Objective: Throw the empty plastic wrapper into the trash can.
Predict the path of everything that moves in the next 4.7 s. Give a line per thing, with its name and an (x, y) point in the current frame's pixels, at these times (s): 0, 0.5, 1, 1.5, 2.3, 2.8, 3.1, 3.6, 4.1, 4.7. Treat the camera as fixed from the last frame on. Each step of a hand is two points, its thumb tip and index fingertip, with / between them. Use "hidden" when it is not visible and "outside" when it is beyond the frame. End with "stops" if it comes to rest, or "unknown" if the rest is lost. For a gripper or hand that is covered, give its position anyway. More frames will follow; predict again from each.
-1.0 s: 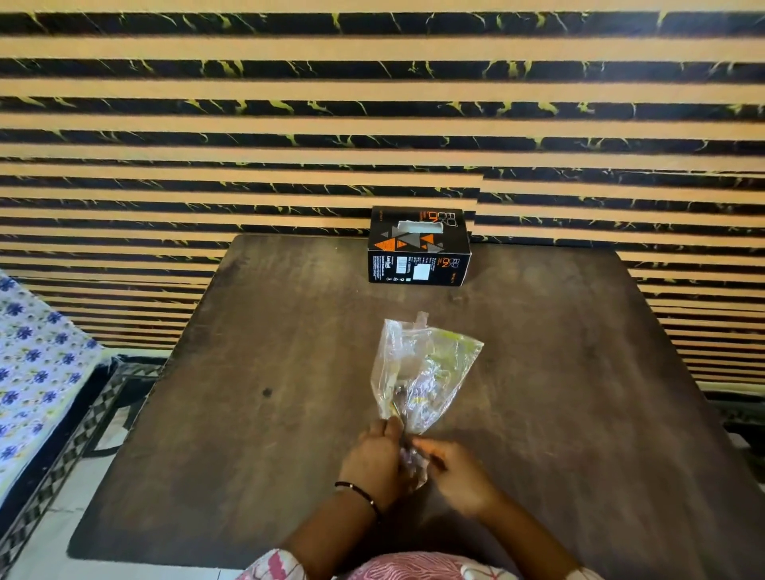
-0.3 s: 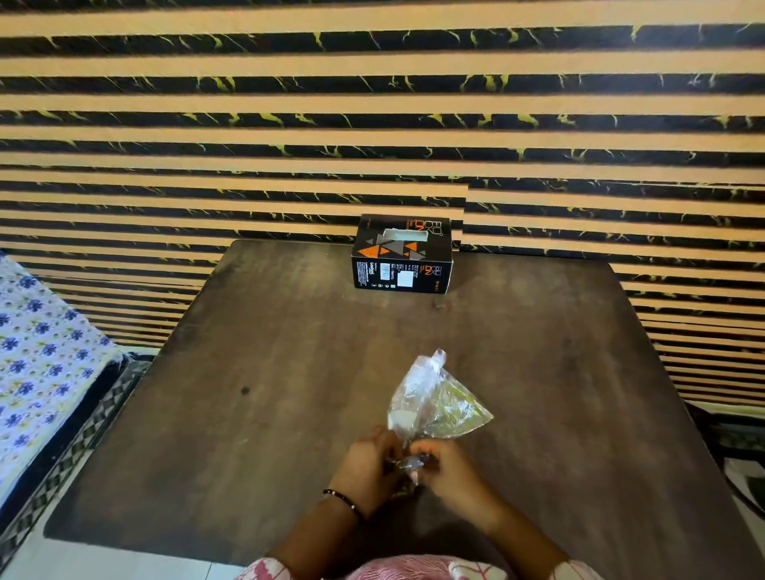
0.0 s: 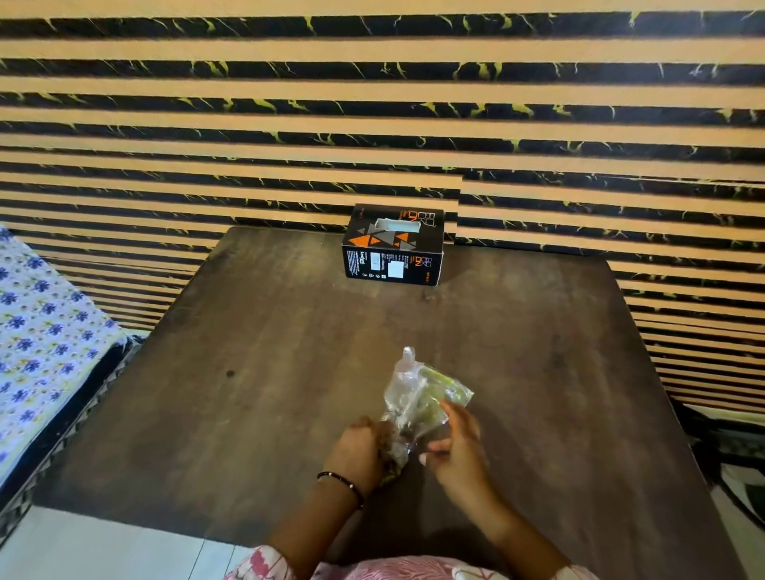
clear plastic wrapper: (417, 407) (434, 412) (409, 435) (394, 501) outside outside outside outside outside (726, 428)
left hand: (387, 449)/(394, 429) (415, 445)/(413, 424) (415, 446)/(410, 419) (376, 527)/(411, 469) outside outside outside outside outside (702, 456)/(671, 435)
right hand: (425, 458)/(435, 401) (413, 459)/(415, 428) (404, 452)/(394, 423) (379, 524)/(397, 490) outside outside outside outside outside (731, 436)/(748, 433)

